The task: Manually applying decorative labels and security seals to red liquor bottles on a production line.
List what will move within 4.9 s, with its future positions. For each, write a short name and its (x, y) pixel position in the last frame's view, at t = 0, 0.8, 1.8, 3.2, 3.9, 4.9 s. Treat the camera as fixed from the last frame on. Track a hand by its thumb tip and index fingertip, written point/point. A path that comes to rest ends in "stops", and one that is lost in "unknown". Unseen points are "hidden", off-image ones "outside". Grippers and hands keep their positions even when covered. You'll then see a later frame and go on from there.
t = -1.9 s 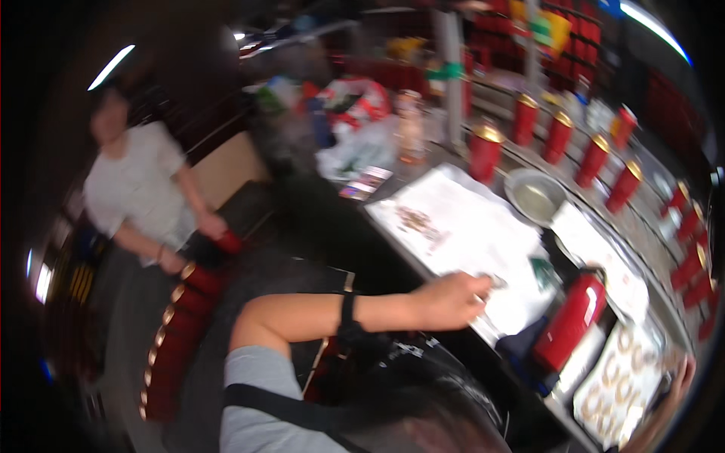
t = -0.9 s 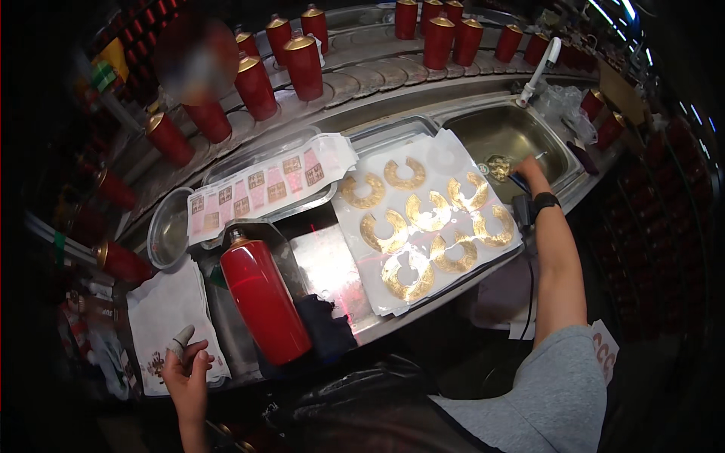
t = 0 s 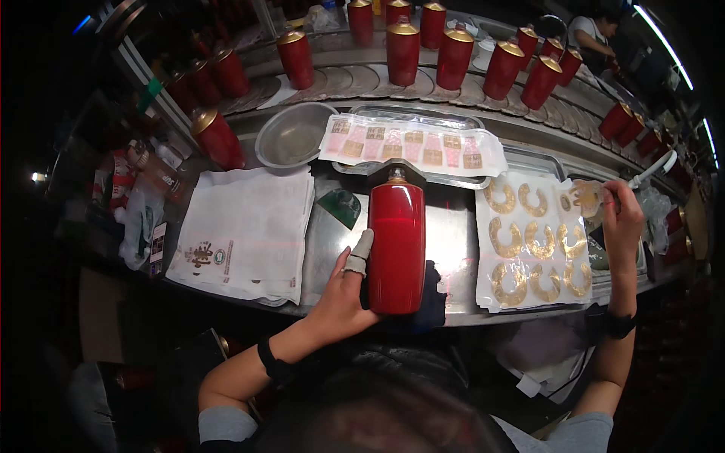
gold-lettered decal with round green logo: (587, 198) (394, 245) (382, 236) (380, 238) (377, 234) (373, 225)
blue squeegee pad: (597, 236) (470, 218) hidden hidden hidden hidden
left hand: (394, 309)/(370, 229) (356, 297)/(355, 230) (378, 291)/(378, 222) (372, 278)/(359, 209) (371, 278)/(370, 216) (363, 267)/(365, 207)
right hand: (609, 191)/(609, 188) (403, 188)/(405, 190) (386, 267)/(392, 198) (390, 292)/(395, 220) (384, 285)/(389, 214) (386, 275)/(385, 209)

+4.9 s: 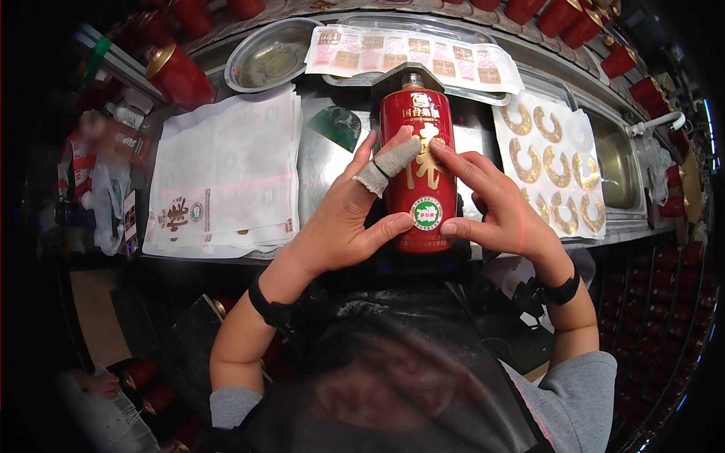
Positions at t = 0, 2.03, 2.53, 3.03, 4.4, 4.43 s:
right hand: (444, 231)/(437, 142) (438, 224)/(432, 134) (438, 222)/(434, 132) (438, 212)/(438, 116) (446, 134)/(448, 129) (446, 133)/(448, 128)

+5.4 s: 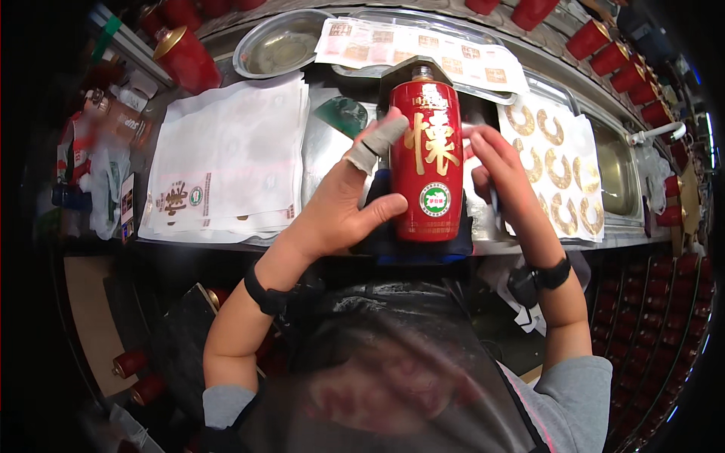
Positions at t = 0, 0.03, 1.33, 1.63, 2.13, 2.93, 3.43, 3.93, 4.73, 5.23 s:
blue squeegee pad: (495, 204) (499, 213) hidden hidden (507, 221) hidden hidden hidden hidden hidden
left hand: (408, 213)/(408, 132) (403, 208)/(396, 128) (404, 222)/(375, 142) (408, 229)/(381, 148) (413, 235)/(370, 143) (422, 232)/(379, 145) (431, 222)/(433, 158) (428, 219)/(435, 157) (430, 213)/(436, 150) unknown
right hand: (470, 137)/(459, 138) (471, 149)/(459, 147) (455, 220)/(455, 181) (451, 221)/(455, 183) (507, 158)/(491, 158) (440, 217)/(449, 148) (436, 207)/(439, 149) (438, 203)/(442, 143) (434, 203)/(437, 140) (432, 205)/(437, 141)

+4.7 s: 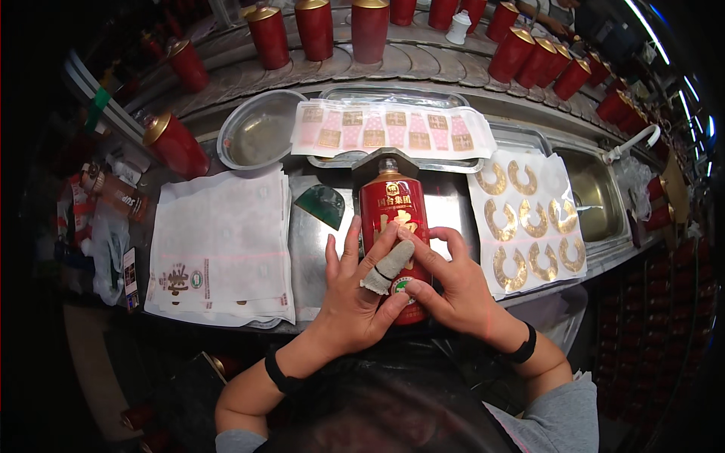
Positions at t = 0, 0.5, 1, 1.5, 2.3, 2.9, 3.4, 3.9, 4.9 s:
right hand: (408, 287)/(405, 231) (406, 289)/(405, 231) (409, 288)/(411, 232) (407, 286)/(409, 223) (407, 286)/(411, 220) (407, 284)/(411, 218) (413, 260)/(411, 204) (424, 285)/(418, 221) (421, 299)/(413, 226)

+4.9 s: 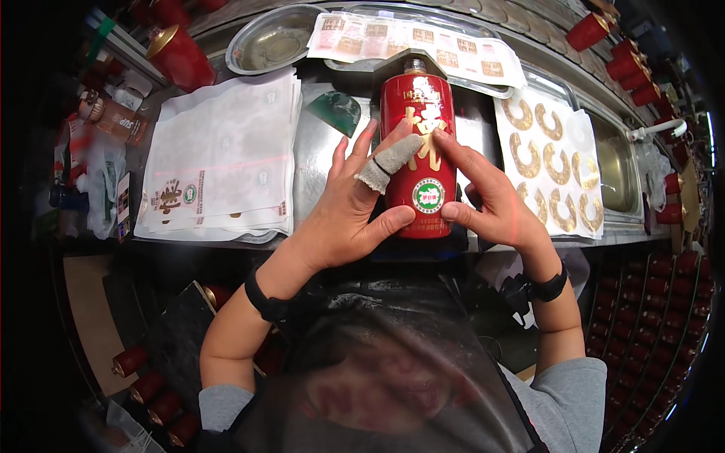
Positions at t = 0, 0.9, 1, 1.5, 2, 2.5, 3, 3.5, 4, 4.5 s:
right hand: (442, 215)/(439, 132) (446, 212)/(440, 133) (445, 213)/(439, 134) (445, 218)/(438, 137) (445, 219)/(441, 136) (447, 219)/(441, 133) (447, 220)/(440, 134) (447, 226)/(439, 134) (450, 224)/(447, 133) (503, 151)/(489, 119)

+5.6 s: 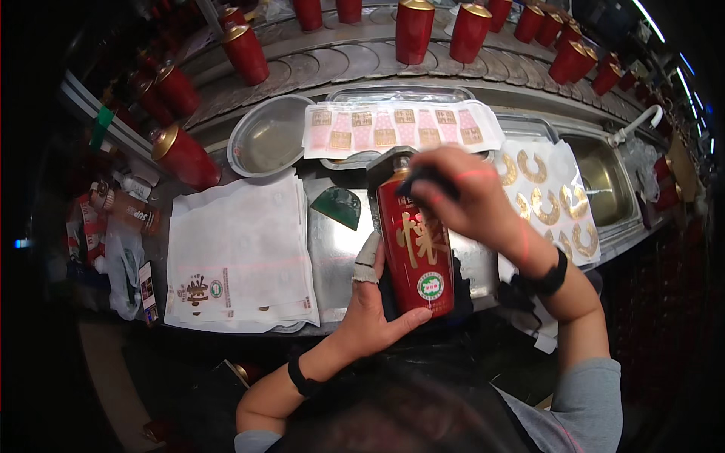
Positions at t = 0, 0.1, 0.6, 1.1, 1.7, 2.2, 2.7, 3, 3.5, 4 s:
blue squeegee pad: (431, 181) (445, 169) (438, 332) (460, 320) (472, 293) (461, 300) (458, 301) (457, 296) (462, 321) (465, 321)
left hand: (428, 315)/(379, 237) (428, 314)/(378, 236) (412, 314)/(360, 236) (409, 311)/(360, 238) (421, 306)/(369, 234) (418, 305)/(373, 235) (415, 303)/(359, 231) (410, 303)/(355, 232) (414, 304)/(358, 233) (418, 306)/(360, 232)
right hand: (421, 199)/(417, 171) (430, 181)/(431, 155) (448, 339)/(438, 334) (452, 320)/(457, 308) (461, 283)/(470, 273) (454, 287)/(464, 280) (455, 286)/(467, 281) (456, 284)/(466, 278) (436, 297)/(442, 292) (442, 293)/(443, 291)

